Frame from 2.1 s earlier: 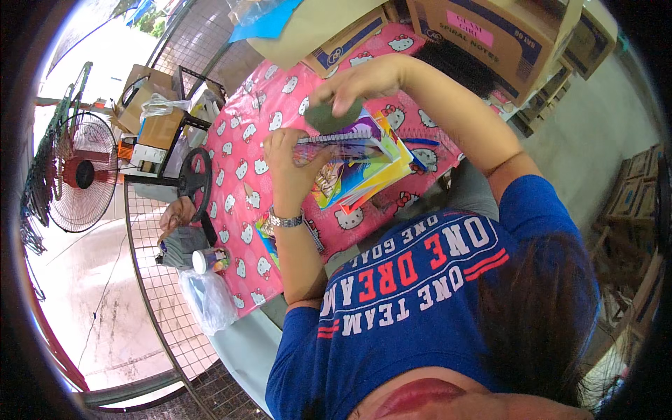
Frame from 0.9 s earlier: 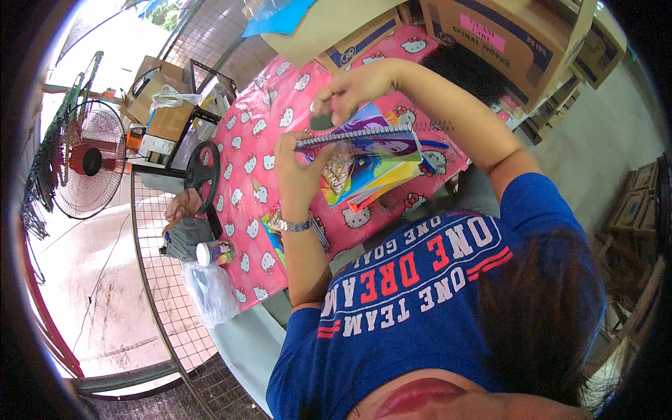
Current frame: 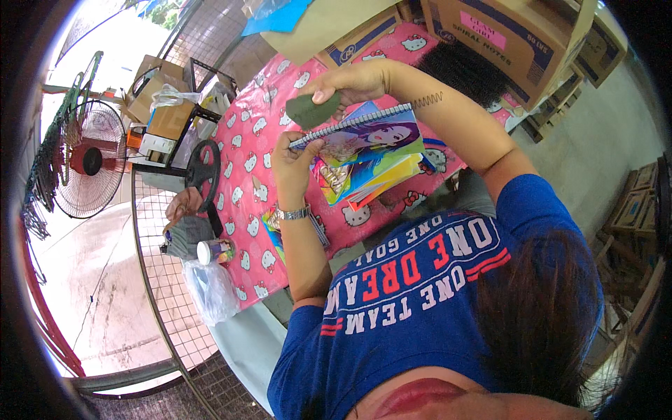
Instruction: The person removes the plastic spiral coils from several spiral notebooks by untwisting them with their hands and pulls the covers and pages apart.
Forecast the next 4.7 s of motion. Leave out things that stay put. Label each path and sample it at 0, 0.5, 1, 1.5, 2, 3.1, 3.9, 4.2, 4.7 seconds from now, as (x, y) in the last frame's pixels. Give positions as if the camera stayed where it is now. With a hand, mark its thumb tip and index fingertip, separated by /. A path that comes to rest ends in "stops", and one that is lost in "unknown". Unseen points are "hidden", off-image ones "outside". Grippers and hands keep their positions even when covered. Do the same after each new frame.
green rubber pad: (311, 110) (319, 119) (381, 111) (416, 109) stops
blue-handled pliers: (430, 150) (430, 150) (430, 150) (421, 155) (386, 148) (336, 165) (405, 110) (422, 137) (429, 148)
notebook with cartoon girl cover: (359, 134) (364, 143) (359, 123) (358, 116) (358, 115) (366, 112) (255, 216) (265, 222) (291, 230)
black spiral coil: (368, 118) (375, 129) (346, 103) (346, 91) (340, 100) (351, 101) (251, 205) (282, 213) (307, 219)
left hand: (320, 139)/(307, 136) (324, 146)/(311, 142) (312, 140)/(306, 138) (313, 136)/(309, 138) (323, 133)/(314, 136) (319, 155)/(316, 140) (223, 202)/(217, 196) (237, 251)/(237, 249) (289, 263)/(280, 258)
right hand: (311, 94)/(294, 107) (317, 115)/(302, 125) (401, 103)/(408, 90) (427, 163)/(424, 136) (409, 172)/(405, 123) (369, 188)/(347, 144) (422, 121)/(419, 88) (428, 135)/(428, 121) (454, 80)/(460, 67)

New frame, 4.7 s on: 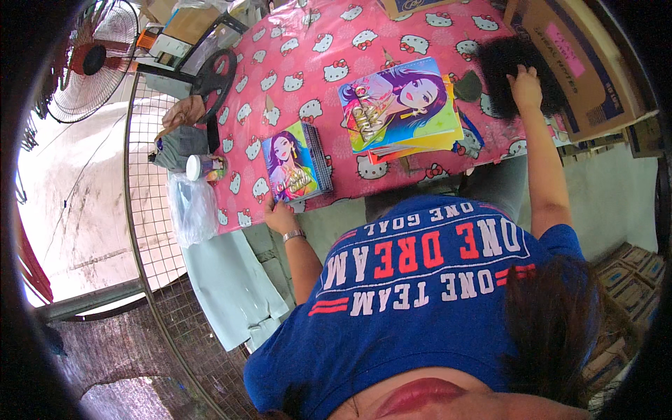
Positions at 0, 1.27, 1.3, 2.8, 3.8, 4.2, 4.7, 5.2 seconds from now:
green rubber pad: (467, 86) (467, 86) (467, 86) hidden hidden (455, 91) (482, 63) (465, 71)
notebook with cartoon girl cover: (397, 105) (386, 91) (387, 92) (394, 82) (387, 75) (391, 79) (388, 85) (386, 80)
black spiral coil: hidden (521, 44) (520, 42) (466, 80) (458, 80) (488, 103) (482, 108) (477, 100)
left hand: (281, 199)/(273, 192) (370, 73)/(374, 61) (371, 75)/(377, 62) (401, 79)/(391, 69) (424, 81)/(424, 61) (421, 86)/(406, 67) (419, 94)/(395, 75) (412, 90)/(396, 69)
right hand: (509, 76)/(520, 67) (523, 29)/(506, 26) (520, 26)/(504, 23) (455, 82)/(442, 68) (448, 73)/(437, 55) (453, 94)/(456, 80) (452, 78)/(422, 69) (452, 67)/(418, 57)

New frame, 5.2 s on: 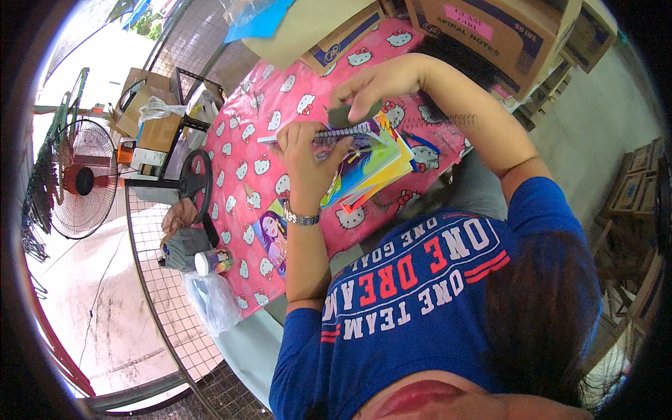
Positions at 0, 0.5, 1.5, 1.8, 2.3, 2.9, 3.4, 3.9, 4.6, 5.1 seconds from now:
green rubber pad: (350, 115) (337, 122) (328, 102) (319, 121) (313, 127) hidden hidden hidden (383, 107) (383, 107)
blue-handled pliers: (421, 147) (421, 147) (421, 147) (421, 147) (421, 147) (409, 151) (396, 116) (306, 181) (407, 150) (418, 153)
notebook with cartoon girl cover: (326, 140) (334, 136) (350, 134) (354, 136) (347, 139) (314, 128) (312, 131) (316, 135) (284, 238) (283, 237)
black spiral coil: (394, 124) (380, 119) (366, 116) (354, 124) (346, 124) (318, 107) (315, 109) (320, 111) (303, 225) (302, 225)
left hand: (344, 141)/(322, 130) (346, 141)/(320, 134) (331, 135)/(306, 132) (324, 142)/(299, 139) (307, 144)/(294, 143) (296, 145)/(286, 140) (304, 153)/(296, 147) (310, 159)/(302, 146) (267, 207)/(259, 199) (281, 240)/(267, 230)
right hand: (355, 111)/(333, 113) (349, 125)/(336, 124) (325, 111)/(308, 109) (318, 125)/(311, 129) (308, 119)/(304, 121) (413, 156)/(415, 132) (408, 131)/(408, 101) (350, 178)/(332, 155) (416, 134)/(415, 121) (447, 65)/(449, 55)

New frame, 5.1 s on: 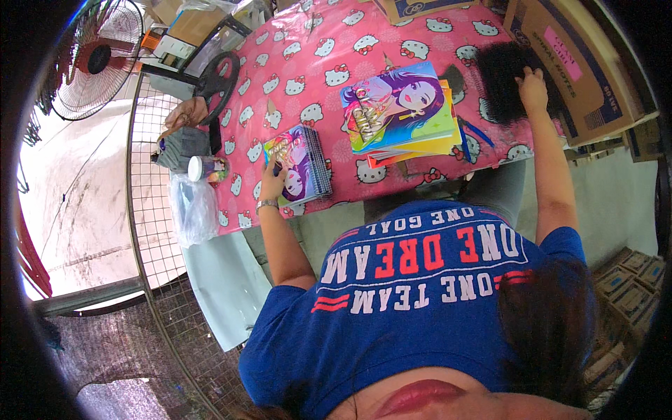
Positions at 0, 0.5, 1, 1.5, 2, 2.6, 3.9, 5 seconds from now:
green rubber pad: (454, 80) (454, 80) (454, 80) hidden hidden hidden (423, 70) (398, 65)
notebook with cartoon girl cover: (397, 107) (403, 107) (407, 84) (414, 93) (419, 96) (421, 96) (423, 91) (423, 90)
black spiral coil: hidden (511, 37) (465, 74) (453, 90) (447, 92) (445, 98) (475, 117) (444, 91)
left hand: (286, 168)/(274, 153) (386, 81)/(386, 66) (365, 82)/(369, 65) (402, 94)/(387, 83) (418, 95)/(411, 84) (423, 111)/(427, 92) (414, 105)/(401, 82) (401, 91)/(377, 71)
right hand: (519, 75)/(526, 68) (512, 28)/(512, 26) (464, 81)/(453, 59) (451, 97)/(440, 84) (452, 98)/(443, 83) (444, 97)/(430, 67) (447, 84)/(413, 65) (418, 74)/(395, 61)

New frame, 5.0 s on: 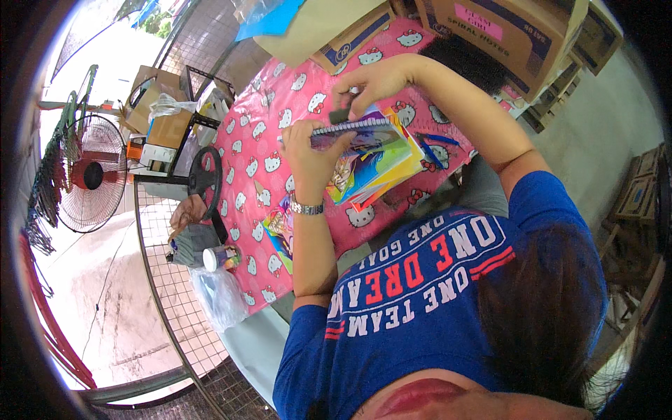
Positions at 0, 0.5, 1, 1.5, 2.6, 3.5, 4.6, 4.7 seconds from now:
green rubber pad: (340, 115) (326, 106) (315, 101) hidden (393, 103) stops
blue-handled pliers: (434, 146) (434, 146) (434, 146) (434, 146) (334, 161) (433, 142) stops
notebook with cartoon girl cover: (350, 136) (353, 138) (350, 135) (356, 121) (339, 116) (288, 236) (279, 229) (279, 229)
notebook with cartoon girl cover: (370, 166) (370, 166) (370, 166) (370, 166) (370, 166) (370, 166) (341, 135) (334, 133)
black spiral coil: (383, 122) (375, 122) (362, 113) (345, 105) (327, 101) (306, 225) hidden hidden
black spiral coil: hidden hidden hidden hidden hidden hidden (427, 83) (413, 86)
left hand: (350, 138)/(323, 130) (339, 140)/(312, 134) (321, 141)/(304, 139) (316, 130)/(304, 132) (311, 152)/(305, 144) (280, 269)/(272, 267) (320, 125)/(317, 117) (312, 133)/(312, 125)
right hand: (353, 119)/(335, 115) (329, 102)/(313, 112) (316, 111)/(305, 115) (367, 92)/(368, 87) (348, 175)/(328, 147) (430, 95)/(430, 84) (423, 68)/(419, 65) (409, 87)/(399, 79)

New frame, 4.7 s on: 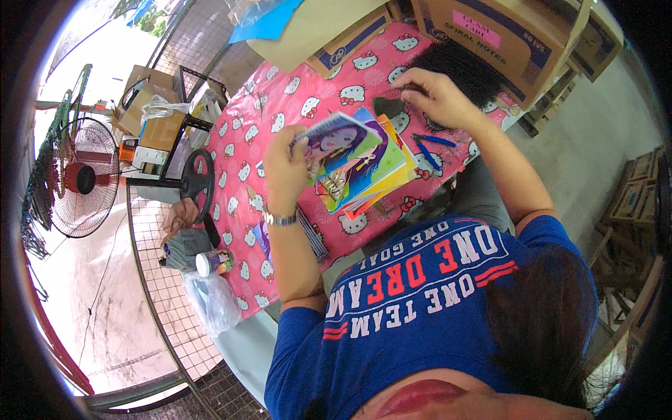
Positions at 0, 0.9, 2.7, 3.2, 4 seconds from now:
green rubber pad: (387, 107) hidden (367, 111) (347, 120) (336, 104)
notebook with cartoon girl cover: (331, 144) (335, 149) (352, 147) (353, 142) (348, 146)
black spiral coil: (410, 92) (366, 123) (411, 135) (390, 130) (370, 127)
left hand: (307, 139)/(307, 132) (344, 146)/(332, 135) (354, 148)/(337, 134) (355, 140)/(328, 129) (339, 140)/(313, 132)
right hand: (406, 94)/(395, 85) (367, 132)/(357, 119) (358, 130)/(341, 128) (349, 124)/(336, 126) (325, 110)/(311, 114)

